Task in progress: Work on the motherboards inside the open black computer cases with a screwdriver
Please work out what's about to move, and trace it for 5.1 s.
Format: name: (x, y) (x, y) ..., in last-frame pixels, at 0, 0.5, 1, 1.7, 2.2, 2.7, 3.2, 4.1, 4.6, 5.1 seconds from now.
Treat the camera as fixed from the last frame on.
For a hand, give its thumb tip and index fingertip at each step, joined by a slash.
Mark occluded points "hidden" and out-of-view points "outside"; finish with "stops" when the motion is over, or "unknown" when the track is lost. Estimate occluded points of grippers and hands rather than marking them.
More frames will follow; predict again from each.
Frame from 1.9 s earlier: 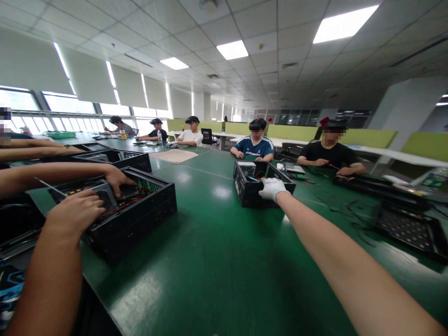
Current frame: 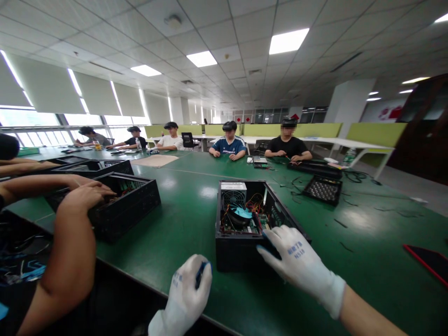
black computer case with green motherboard: (253, 226) (259, 237) (261, 250) (264, 259) (264, 261) (264, 259) (265, 259) (270, 268) stops
CPU cooler with teal fan: (241, 216) (241, 216) (241, 216) (241, 216) (245, 242) (261, 230) (265, 223) (277, 221) stops
left hand: (208, 264)/(209, 268) (227, 252)/(227, 247) (224, 271)/(223, 275) (217, 298)/(219, 298) (216, 299)/(219, 298) (217, 299)/(219, 299) (216, 299)/(219, 298) (252, 254)/(253, 242) (248, 255)/(250, 244) (246, 251)/(248, 243)
right hand: (260, 248)/(264, 234) (268, 270)/(269, 257) (277, 302)/(275, 277) (283, 309)/(279, 293) (251, 257)/(254, 255) (266, 247)/(272, 247) (268, 229)/(271, 224) (270, 228)/(274, 222) (270, 230)/(276, 227) (271, 230)/(276, 227)

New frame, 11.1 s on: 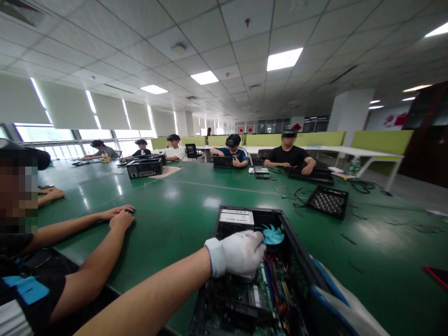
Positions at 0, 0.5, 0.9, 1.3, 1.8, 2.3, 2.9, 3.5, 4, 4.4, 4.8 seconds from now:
black computer case with green motherboard: (252, 275) (212, 258) (158, 234) (128, 228) (119, 216) stops
black computer case with dark motherboard: (223, 161) (223, 161) (223, 161) (223, 161) (223, 161) (221, 199) (219, 204) (237, 259) (241, 263) (258, 292) (264, 293)
left hand: (264, 251)/(259, 253) (232, 302)/(227, 290) (187, 254)/(185, 250) (167, 233)/(161, 224) (207, 247)/(205, 237) (220, 208)/(219, 197) (222, 210)/(225, 204) (252, 321)/(259, 302) (229, 303)/(225, 294) outside outside

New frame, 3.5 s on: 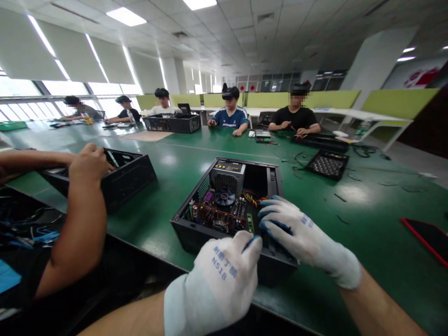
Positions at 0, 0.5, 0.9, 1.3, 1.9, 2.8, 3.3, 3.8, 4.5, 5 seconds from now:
black computer case with dark motherboard: (234, 215) (237, 220) (246, 239) (248, 239) (247, 243) (247, 239) (248, 240) (254, 242) (261, 245) (261, 245)
CPU cooler with dark blue fan: (224, 199) (224, 199) (224, 199) (224, 199) (229, 216) (262, 205) (263, 203) hidden hidden hidden
left hand: (253, 265)/(259, 250) (230, 252)/(226, 244) (242, 303)/(232, 284) (243, 299)/(225, 292) (248, 300)/(229, 292) (245, 300)/(229, 291) (243, 297)/(228, 289) (243, 284)/(239, 274) (236, 224)/(239, 214) (238, 226)/(240, 217)
right hand: (263, 228)/(257, 227) (267, 231)/(263, 234) (299, 280)/(292, 274) (267, 250)/(275, 248) (240, 225)/(241, 227) (261, 204)/(264, 203) (258, 202)/(264, 200) (265, 201)/(271, 203) (267, 202)/(271, 201) (267, 205)/(271, 202)

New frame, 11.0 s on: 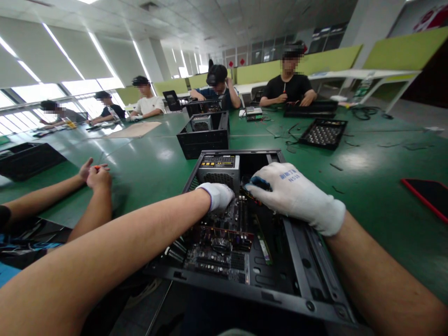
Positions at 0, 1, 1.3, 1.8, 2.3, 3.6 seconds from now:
black computer case with dark motherboard: (239, 233) (239, 233) (239, 233) (239, 233) (239, 233) (137, 201)
right hand: (246, 187)/(254, 183) (246, 188)/(253, 184) (246, 188)/(254, 185) (246, 188)/(254, 184) (247, 187)/(253, 184) (173, 171)/(186, 156)

